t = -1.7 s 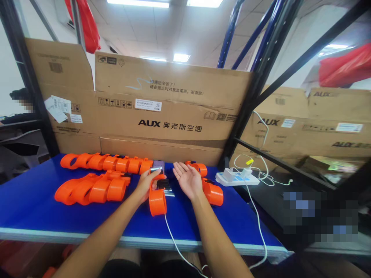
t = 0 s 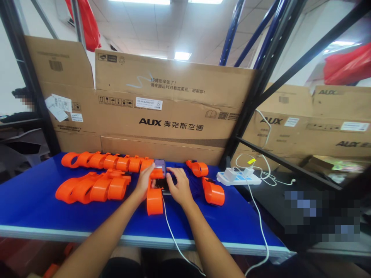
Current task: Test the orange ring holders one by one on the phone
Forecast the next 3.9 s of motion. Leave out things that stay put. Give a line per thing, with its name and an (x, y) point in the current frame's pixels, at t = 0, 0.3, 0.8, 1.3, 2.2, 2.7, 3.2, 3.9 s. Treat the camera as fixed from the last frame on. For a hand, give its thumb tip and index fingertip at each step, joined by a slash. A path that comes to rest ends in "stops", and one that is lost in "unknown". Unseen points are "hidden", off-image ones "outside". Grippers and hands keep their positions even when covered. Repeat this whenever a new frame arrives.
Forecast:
orange ring holder: (154, 201) (157, 206) (159, 199) (157, 199) (147, 189) (144, 187) (152, 183) (166, 176)
small silver metal rod: hidden (162, 171) (166, 168) (166, 167) (166, 177) (159, 186) hidden hidden
left hand: (154, 164)/(157, 174) (160, 168)/(163, 174) (165, 174)/(164, 169) (163, 172)/(161, 167) (144, 161)/(147, 165) (142, 160)/(145, 164) unknown
right hand: (168, 174)/(165, 169) (166, 173)/(164, 172) (170, 169)/(169, 169) (172, 169)/(171, 168) (171, 175)/(170, 176) (157, 189)/(154, 188) (163, 178)/(160, 168) (172, 172)/(170, 168)

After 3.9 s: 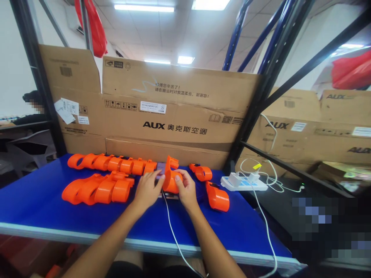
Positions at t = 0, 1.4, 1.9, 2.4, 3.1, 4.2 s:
orange ring holder: (172, 180) hidden (129, 193) stops
orange ring holder: hidden (145, 182) (165, 190) (163, 190) (164, 197) (162, 201)
left hand: (163, 176)/(163, 171) (153, 178)/(153, 178) (164, 182)/(166, 173) unknown
right hand: (175, 175)/(174, 171) (161, 177)/(154, 176) (172, 171)/(172, 168) (171, 171)/(169, 168) (173, 177)/(171, 168) (170, 182)/(172, 190)

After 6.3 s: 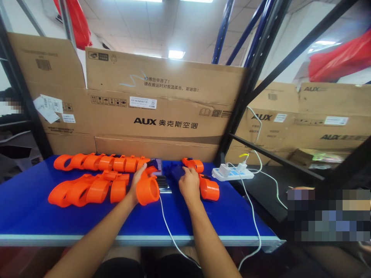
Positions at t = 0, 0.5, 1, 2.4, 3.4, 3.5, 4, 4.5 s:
orange ring holder: (147, 189) (153, 198) (159, 203) (158, 200) (154, 206) stops
small black sleeve: (152, 164) (158, 174) (159, 173) (160, 174) (164, 180) (164, 179) (163, 177) (161, 176)
left hand: (146, 163)/(151, 170) (154, 169)/(154, 171) (160, 174)/(159, 173) (159, 171)/(160, 176) (162, 177)/(161, 180) (161, 176)/(161, 179) (158, 172)/(159, 177) (157, 172)/(159, 178)
right hand: (185, 175)/(183, 166) (170, 172)/(169, 165) (163, 178)/(162, 168) (163, 183)/(161, 170) (165, 184)/(161, 179) (166, 183)/(161, 176) (162, 181)/(159, 172) (162, 180)/(158, 170)

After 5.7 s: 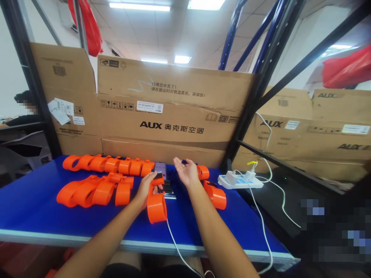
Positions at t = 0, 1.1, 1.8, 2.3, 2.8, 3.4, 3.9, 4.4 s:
orange ring holder: (157, 208) (154, 207) (147, 202) (148, 204) (154, 208) (158, 206) (156, 204) hidden
small silver metal rod: hidden hidden (150, 166) (151, 168) (162, 174) (161, 173) (161, 171) (173, 166)
left hand: (157, 172)/(159, 181) (155, 170)/(159, 180) (144, 165)/(153, 178) (147, 165)/(155, 180) (156, 170)/(160, 180) (162, 176)/(163, 174) (161, 175)/(162, 174) unknown
right hand: (185, 159)/(182, 158) (162, 179)/(159, 172) (168, 180)/(165, 176) (156, 182)/(157, 182) (168, 172)/(165, 170) (166, 173)/(165, 174) (166, 172)/(165, 173) (177, 168)/(176, 169)

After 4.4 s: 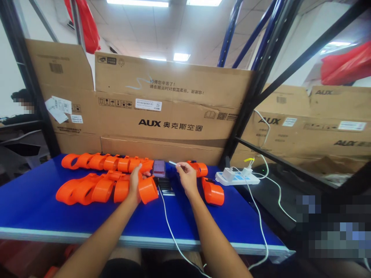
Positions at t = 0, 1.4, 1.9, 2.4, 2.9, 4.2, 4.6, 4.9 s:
orange ring holder: hidden (150, 189) (167, 169) (140, 192) (132, 196) (129, 197) stops
orange ring holder: (111, 163) (111, 163) (111, 163) hidden hidden (101, 148) (106, 141) (122, 144)
right hand: (176, 165)/(175, 166) (149, 195)/(149, 178) (175, 167)/(169, 164) (142, 192)/(138, 182) (142, 191)/(138, 185) (126, 166)/(129, 159) (116, 168)/(120, 159) (125, 163)/(124, 162)

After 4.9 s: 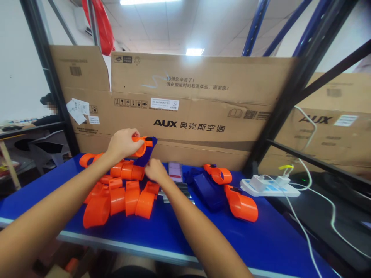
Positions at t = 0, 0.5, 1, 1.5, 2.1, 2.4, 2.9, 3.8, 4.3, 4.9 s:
orange ring holder: (145, 203) (145, 203) (145, 203) (145, 203) (133, 203) (136, 201) (130, 203) stops
orange ring holder: (139, 147) (165, 161) (172, 162) (182, 163) (179, 169) (180, 171) (185, 196) (174, 202) (181, 207) (178, 209)
orange ring holder: (97, 211) (97, 211) (97, 211) (97, 211) (81, 210) stops
left hand: (139, 139)/(138, 137) (169, 154)/(165, 152) (161, 152)/(160, 159) (171, 177)/(164, 176) (140, 209)/(141, 192) (147, 205)/(150, 186) (183, 170)/(184, 169) (175, 173)/(176, 173) (179, 176)/(179, 175) (178, 176)/(179, 175)
right hand: (140, 166)/(140, 165) (171, 151)/(174, 149) (181, 154)/(182, 148) (193, 151)/(195, 145) (187, 154)/(188, 147) (187, 155)/(188, 148) (187, 172)/(187, 162) (184, 182)/(184, 184) (187, 185)/(189, 190) (186, 186)/(189, 192)

